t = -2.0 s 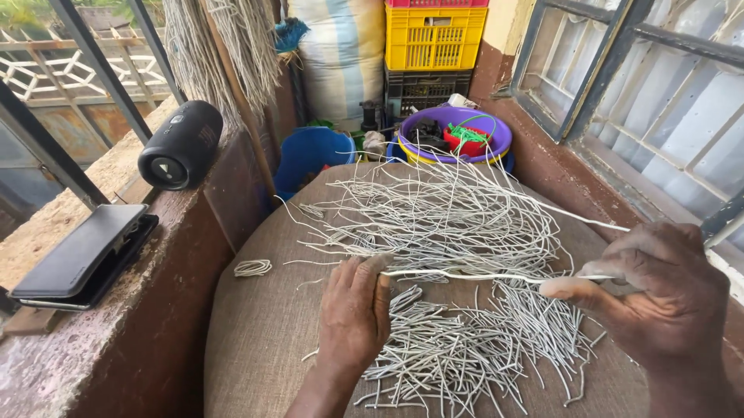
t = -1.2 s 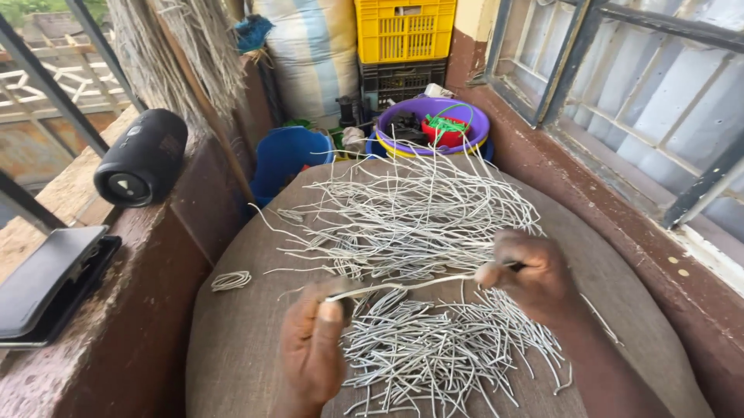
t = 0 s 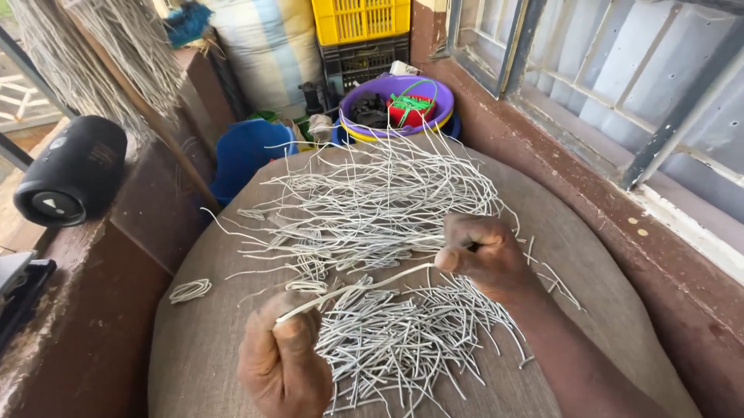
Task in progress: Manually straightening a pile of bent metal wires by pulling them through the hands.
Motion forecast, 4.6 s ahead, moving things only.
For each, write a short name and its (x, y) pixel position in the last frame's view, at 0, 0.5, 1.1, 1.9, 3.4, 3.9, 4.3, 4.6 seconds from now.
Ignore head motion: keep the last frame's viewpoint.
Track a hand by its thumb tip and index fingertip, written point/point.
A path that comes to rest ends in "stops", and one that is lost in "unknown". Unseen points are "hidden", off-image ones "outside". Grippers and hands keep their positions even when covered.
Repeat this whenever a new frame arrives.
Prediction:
long bent grey-white metal wire: (431, 266) (468, 279) (475, 267) (425, 271) (480, 262) (456, 280) (448, 294) (436, 243)
left hand: (295, 317)/(314, 293) (302, 316)/(323, 296) (309, 315)/(318, 291) (276, 331)/(293, 307) (405, 324)/(410, 301) (362, 308)/(361, 272) (353, 305)/(358, 293) (285, 294)/(305, 296)
right hand: (442, 256)/(480, 259) (473, 274)/(508, 272) (478, 265)/(513, 266) (430, 254)/(446, 269) (483, 225)/(525, 264) (446, 241)/(505, 278) (427, 269)/(483, 285) (366, 315)/(379, 311)

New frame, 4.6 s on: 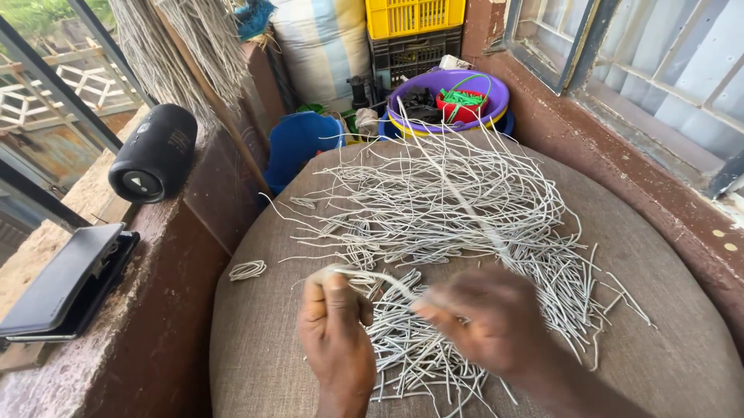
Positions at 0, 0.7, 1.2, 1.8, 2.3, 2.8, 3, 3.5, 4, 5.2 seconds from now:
long bent grey-white metal wire: (494, 240) (438, 282) (496, 251) (525, 233) (587, 197) (515, 204) (509, 218) (495, 219) (434, 306) (518, 203)
left hand: (340, 279)/(357, 282) (367, 281)/(385, 279) (365, 291)/(383, 277) (413, 299)/(433, 296) (460, 328)/(442, 333) (471, 317)/(474, 303) (472, 327)/(466, 339) (420, 297)/(438, 291) (465, 337)/(461, 365) (442, 323)/(448, 314)
right hand: (419, 305)/(431, 303) (439, 288)/(442, 293) (496, 221)/(475, 211) (535, 200)/(516, 201) (603, 179)/(573, 174) (527, 217)/(502, 216) (519, 224)/(502, 221) (503, 216)/(492, 248) (464, 288)/(463, 293) (516, 210)/(496, 237)

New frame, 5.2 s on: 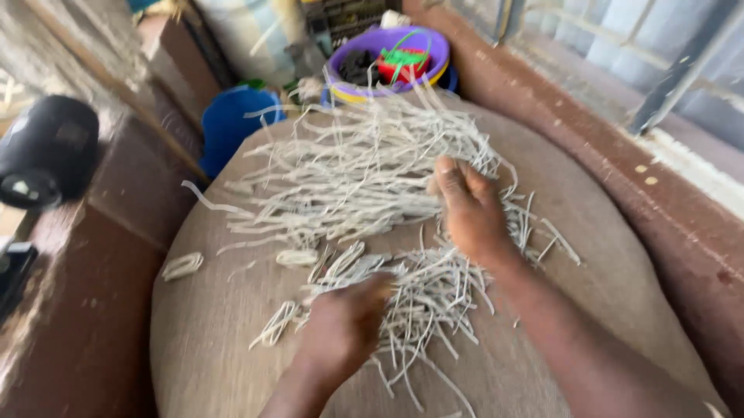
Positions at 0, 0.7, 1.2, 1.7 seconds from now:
long bent grey-white metal wire: (439, 168) (426, 191) (454, 171) (430, 191)
left hand: (376, 300)/(383, 290) (389, 306)/(407, 300) (359, 276)/(369, 267) (396, 297)/(404, 288)
right hand: (438, 176)/(424, 205) (438, 188)/(427, 207) (464, 173)/(439, 188) (428, 194)/(413, 170)

